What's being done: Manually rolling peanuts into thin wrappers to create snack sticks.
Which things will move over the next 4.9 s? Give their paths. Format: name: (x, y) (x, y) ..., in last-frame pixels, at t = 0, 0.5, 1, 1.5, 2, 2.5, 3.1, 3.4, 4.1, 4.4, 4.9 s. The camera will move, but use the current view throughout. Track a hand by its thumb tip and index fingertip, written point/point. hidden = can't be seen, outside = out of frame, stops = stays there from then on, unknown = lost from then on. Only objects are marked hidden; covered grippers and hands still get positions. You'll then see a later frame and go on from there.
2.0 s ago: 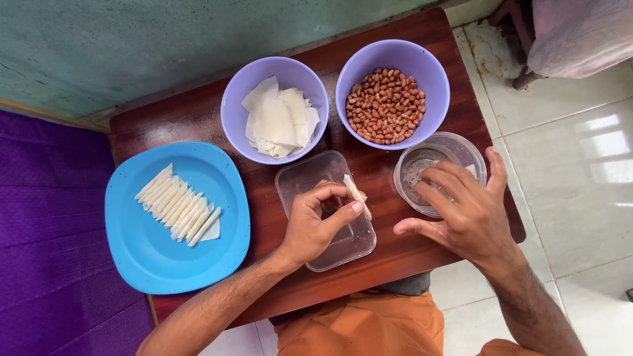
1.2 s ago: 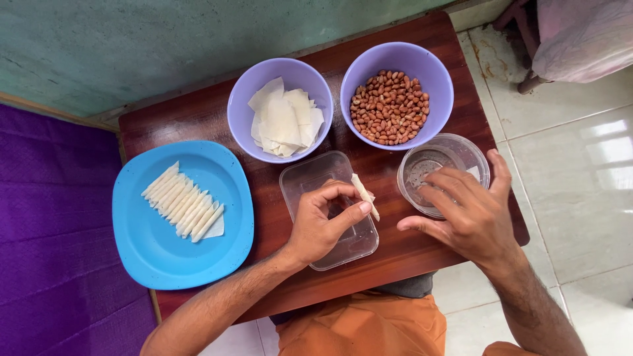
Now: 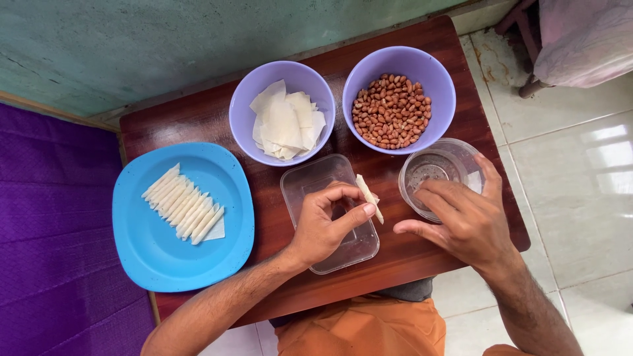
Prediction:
rolled white snack stick: (370, 199) (372, 198) (375, 195) (387, 199) (381, 189) (350, 191) (266, 215) (264, 211) (280, 197) (285, 200) (291, 206)
left hand: (373, 206)/(374, 205) (376, 206)/(376, 208) (379, 202)/(380, 203) (390, 206)/(391, 204) (385, 196)/(387, 196) (361, 204)/(360, 199) (276, 221)/(282, 213) (275, 216)/(279, 209) (289, 203)/(290, 198) (297, 203)/(298, 198) (300, 212)/(292, 192)
right hand: (388, 227)/(421, 200) (391, 227)/(421, 200) (394, 218)/(422, 201) (412, 198)/(430, 200) (443, 190)/(435, 191) (377, 203)/(363, 196) (293, 222)/(273, 220) (288, 215)/(272, 211) (288, 212)/(281, 194) (289, 210)/(284, 197) (290, 204)/(289, 204)

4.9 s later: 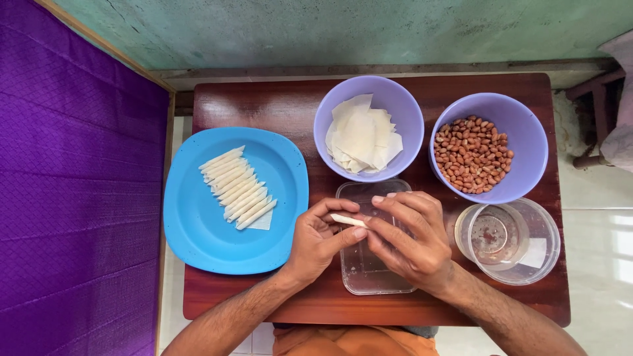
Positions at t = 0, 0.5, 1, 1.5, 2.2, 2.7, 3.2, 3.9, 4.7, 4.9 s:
rolled white snack stick: (361, 223) (360, 222) (357, 223) (357, 223) (372, 215) (375, 215) (373, 218) (358, 228) (345, 221) (344, 221)
left hand: (366, 231)/(358, 208) (366, 231)/(354, 204) (365, 230)/(351, 207) (365, 230)/(352, 207) (343, 215)/(334, 208) (338, 214)/(335, 207) (343, 218)/(342, 210) (373, 240)/(370, 218) (349, 222)/(348, 219) (347, 220)/(346, 220)
right hand: (366, 223)/(366, 224) (365, 222)/(365, 224) (363, 219)/(366, 206) (364, 226)/(365, 224) (377, 217)/(382, 213) (374, 218)/(380, 210) (370, 223)/(374, 213) (364, 228)/(368, 223) (373, 226)/(373, 220) (376, 223)/(375, 220)

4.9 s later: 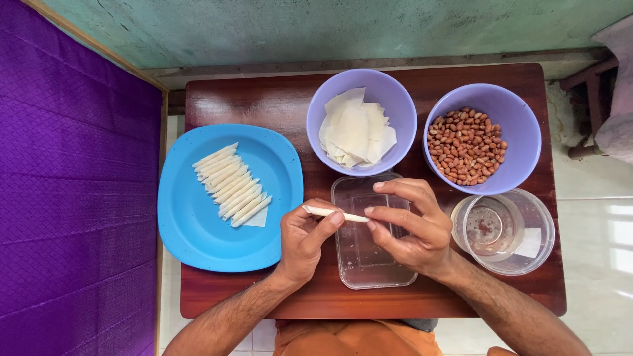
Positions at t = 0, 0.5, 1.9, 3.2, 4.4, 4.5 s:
rolled white snack stick: (337, 215) (337, 215) (351, 220) (358, 216) (363, 212) (356, 218)
left hand: (341, 214)/(340, 214) (341, 215)/(341, 216) (359, 225)/(355, 219) (343, 214)/(333, 211) (347, 220)/(335, 191) (362, 233)/(350, 193)
right hand: (370, 216)/(368, 213) (371, 215)/(372, 214) (351, 230)/(354, 214) (365, 217)/(366, 218) (368, 211)/(370, 212) (362, 216)/(364, 221)

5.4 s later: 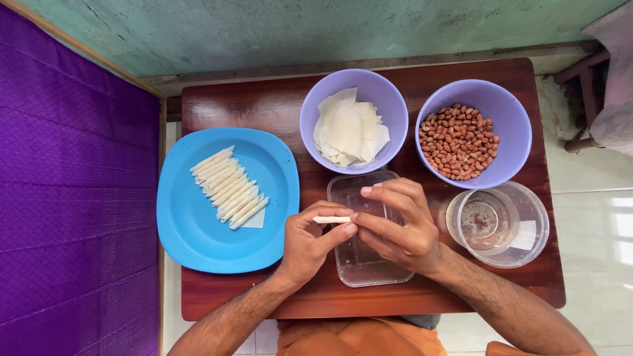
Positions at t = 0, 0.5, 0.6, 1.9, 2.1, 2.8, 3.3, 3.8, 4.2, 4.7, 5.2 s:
rolled white snack stick: (345, 220) (345, 220) (345, 220) (340, 219) (340, 217) (286, 236) (224, 214) (238, 201) (253, 211) (261, 207) (271, 219)
left hand: (358, 226)/(353, 211) (358, 227)/(350, 212) (359, 227)/(352, 212) (348, 221)/(341, 208) (337, 219)/(330, 212) (273, 244)/(267, 232) (209, 220)/(206, 221) (237, 218)/(235, 220) (244, 219)/(240, 224) (246, 221)/(243, 222) (245, 220)/(245, 219)
right hand: (354, 220)/(355, 219) (353, 220)/(353, 216) (353, 223)/(355, 221) (349, 219)/(348, 215) (347, 216)/(347, 211) (297, 234)/(292, 233) (239, 207)/(231, 206) (260, 194)/(253, 192) (268, 204)/(263, 200) (280, 206)/(275, 203) (288, 217)/(281, 213)

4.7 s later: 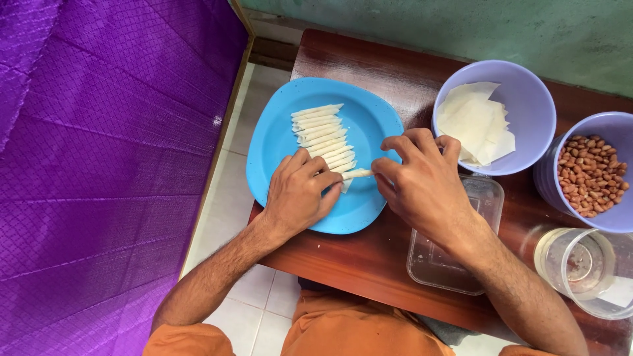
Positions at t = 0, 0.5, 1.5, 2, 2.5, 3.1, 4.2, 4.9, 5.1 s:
rolled white snack stick: (362, 173) (365, 187) (362, 189) (360, 198) (357, 191) (357, 190) (356, 173) (347, 188) (343, 184)
left hand: (339, 181)/(337, 181) (336, 180)/(337, 179) (337, 182)/(336, 183) (339, 187)/(338, 184) (334, 185)/(338, 181) (334, 186)/(338, 180) (334, 175)/(332, 177) (327, 187)/(332, 178) (331, 189)/(332, 178)
right hand: (384, 178)/(381, 173) (384, 191)/(379, 185) (380, 185)/(378, 184) (378, 198)/(374, 193) (375, 190)/(373, 189) (368, 195)/(367, 190) (364, 178)/(352, 167) (356, 192)/(355, 185) (355, 184)/(356, 183)

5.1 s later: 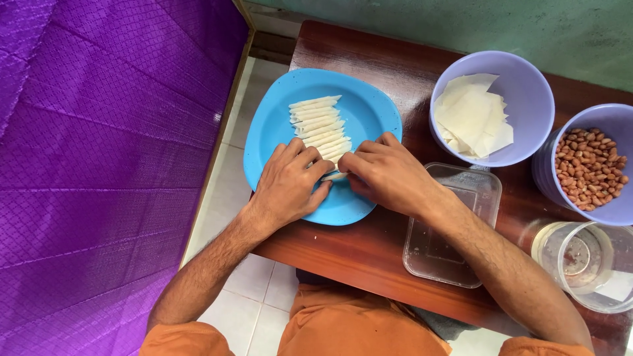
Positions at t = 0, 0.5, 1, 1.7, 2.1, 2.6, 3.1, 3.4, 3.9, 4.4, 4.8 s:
left hand: (329, 180)/(329, 169) (328, 174)/(330, 168) (330, 175)/(330, 170) (330, 175)/(320, 177) stops
right hand: (353, 176)/(352, 174) (345, 167)/(349, 174) (350, 169)/(352, 175) (349, 166)/(352, 172) (350, 166)/(356, 171) (352, 164)/(355, 171) (351, 163)/(358, 171) (353, 163)/(358, 170) (352, 161)/(356, 170) (357, 160)/(358, 167) (351, 162)/(355, 169)

